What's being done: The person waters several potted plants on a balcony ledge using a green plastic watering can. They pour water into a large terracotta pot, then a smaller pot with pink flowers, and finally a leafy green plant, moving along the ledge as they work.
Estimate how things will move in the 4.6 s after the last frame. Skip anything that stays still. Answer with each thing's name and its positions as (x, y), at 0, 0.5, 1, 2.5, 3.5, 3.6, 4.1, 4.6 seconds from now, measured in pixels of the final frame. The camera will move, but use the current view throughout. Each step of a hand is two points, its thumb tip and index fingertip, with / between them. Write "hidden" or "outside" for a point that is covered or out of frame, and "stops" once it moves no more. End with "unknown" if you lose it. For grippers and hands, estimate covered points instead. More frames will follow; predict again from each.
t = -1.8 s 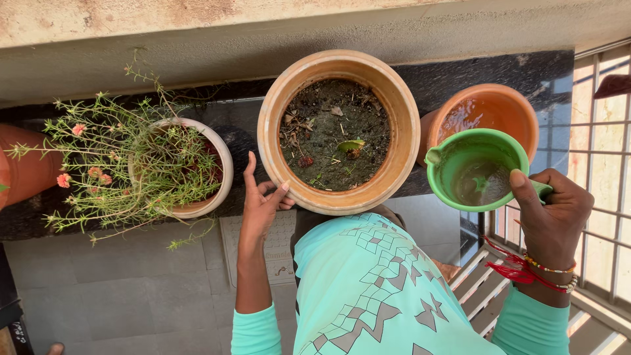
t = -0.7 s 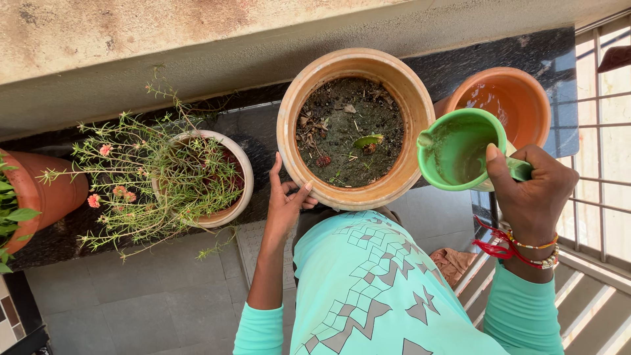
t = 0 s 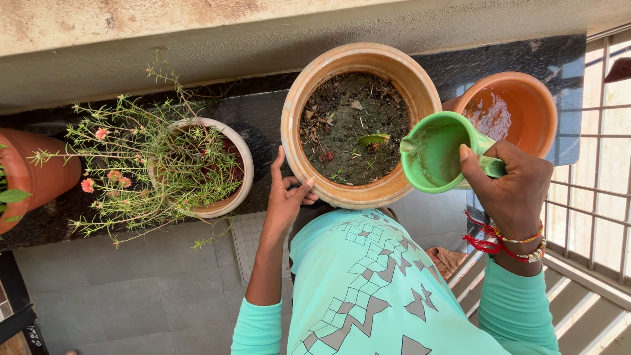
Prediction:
green plastic watering mug: (446, 152) (442, 151) (453, 154) (456, 157) (460, 179) (459, 183) (458, 190) (462, 190)
right hand: (465, 150)/(482, 167) (464, 148)/(482, 170) (476, 152)/(493, 175) (483, 154)/(500, 179) (486, 178)/(503, 199) (485, 184)/(501, 201) (483, 192)/(498, 203) (482, 193)/(501, 208)

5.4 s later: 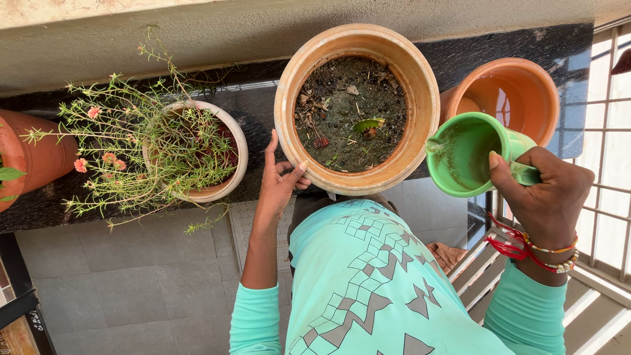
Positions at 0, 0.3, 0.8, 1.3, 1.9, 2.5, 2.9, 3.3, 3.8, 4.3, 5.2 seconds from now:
green plastic watering mug: (474, 155) (476, 148) (473, 155) (471, 159) (462, 163) (428, 155) (388, 134) (410, 159) (405, 178) (428, 183) (428, 183)
right hand: (494, 158)/(512, 174) (508, 152)/(519, 175) (497, 159)/(510, 173) (500, 162)/(515, 182) (488, 165)/(505, 186) (446, 160)/(468, 170) (413, 133)/(434, 147) (432, 161)/(449, 177) (430, 183)/(445, 206) (437, 188)/(456, 198) (442, 188)/(464, 201)

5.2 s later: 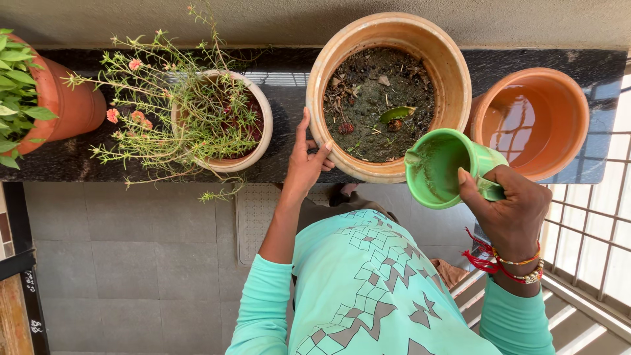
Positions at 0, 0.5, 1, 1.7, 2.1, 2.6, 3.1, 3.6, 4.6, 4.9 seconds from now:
green plastic watering mug: (450, 169) (430, 159) (370, 161) (247, 142) (240, 137) (266, 155) (261, 169) (232, 147) (231, 127) (238, 128)
left hand: (328, 143)/(305, 112) (324, 143)/(302, 110) (195, 174)/(195, 182) (204, 165)/(206, 160) (208, 167)/(206, 159) (211, 167)/(206, 156) (210, 170)/(207, 159) (207, 169)/(211, 160) stops
right hand: (463, 174)/(484, 190) (460, 165)/(469, 186) (398, 162)/(410, 182) (254, 147)/(276, 159) (255, 136)/(275, 155) (278, 158)/(299, 169) (272, 171)/(291, 180) (234, 155)/(258, 166) (235, 131)/(257, 145) (248, 128)/(269, 150)

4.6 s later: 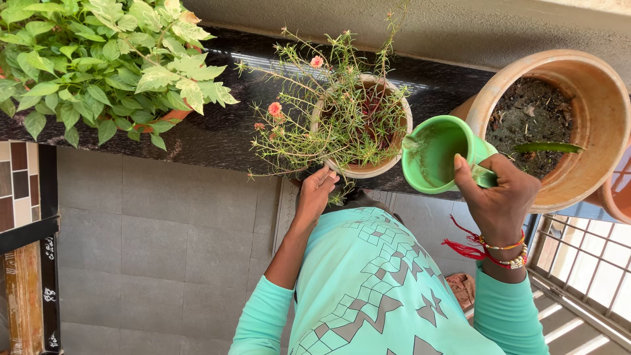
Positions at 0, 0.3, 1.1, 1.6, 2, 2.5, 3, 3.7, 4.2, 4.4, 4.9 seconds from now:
green plastic watering mug: (447, 154) (448, 155) (443, 153) (448, 153) (451, 147) (453, 148) (459, 139) (457, 124) (456, 136) (454, 128) (454, 124)
right hand: (458, 160)/(478, 178) (469, 159)/(485, 184) (465, 156)/(484, 181) (458, 160)/(478, 178) (472, 149)/(488, 173) (463, 154)/(483, 174) (481, 145)/(496, 168) (472, 124)/(492, 153) (472, 136)/(488, 160) (463, 130)/(483, 150) (476, 126)/(492, 150)

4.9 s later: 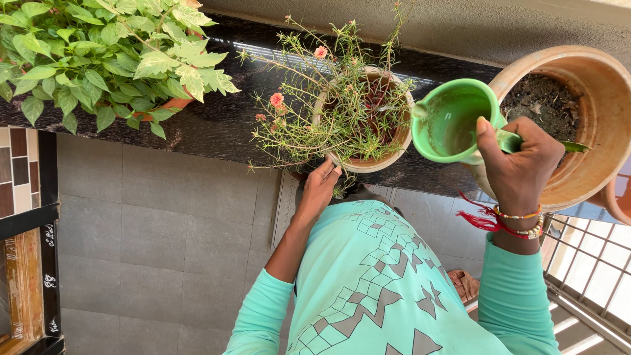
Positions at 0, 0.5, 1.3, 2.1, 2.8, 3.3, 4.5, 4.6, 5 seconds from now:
green plastic watering mug: (458, 121) (464, 139) (456, 153) (453, 157) (442, 157) (448, 159) (437, 153) (433, 151) (441, 156)
right hand: (481, 123)/(497, 148) (479, 143)/(495, 165) (475, 157)/(490, 178) (472, 162)/(484, 176) (459, 163)/(474, 170) (454, 166)/(476, 178) (437, 165)/(468, 175) (437, 162)/(467, 174) (460, 162)/(473, 169)

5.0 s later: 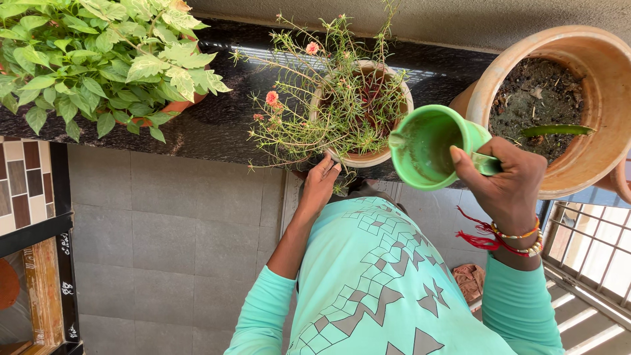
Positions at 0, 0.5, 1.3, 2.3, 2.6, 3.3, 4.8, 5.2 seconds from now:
green plastic watering mug: (436, 147) (444, 156) (453, 157) (452, 149) (444, 145) (451, 140) (449, 132) (448, 125)
right hand: (455, 152)/(470, 159) (446, 166)/(475, 176) (470, 163)/(488, 175) (458, 156)/(482, 166) (453, 149)/(479, 163) (453, 145)/(479, 161) (459, 135)/(477, 148) (449, 131)/(475, 144)

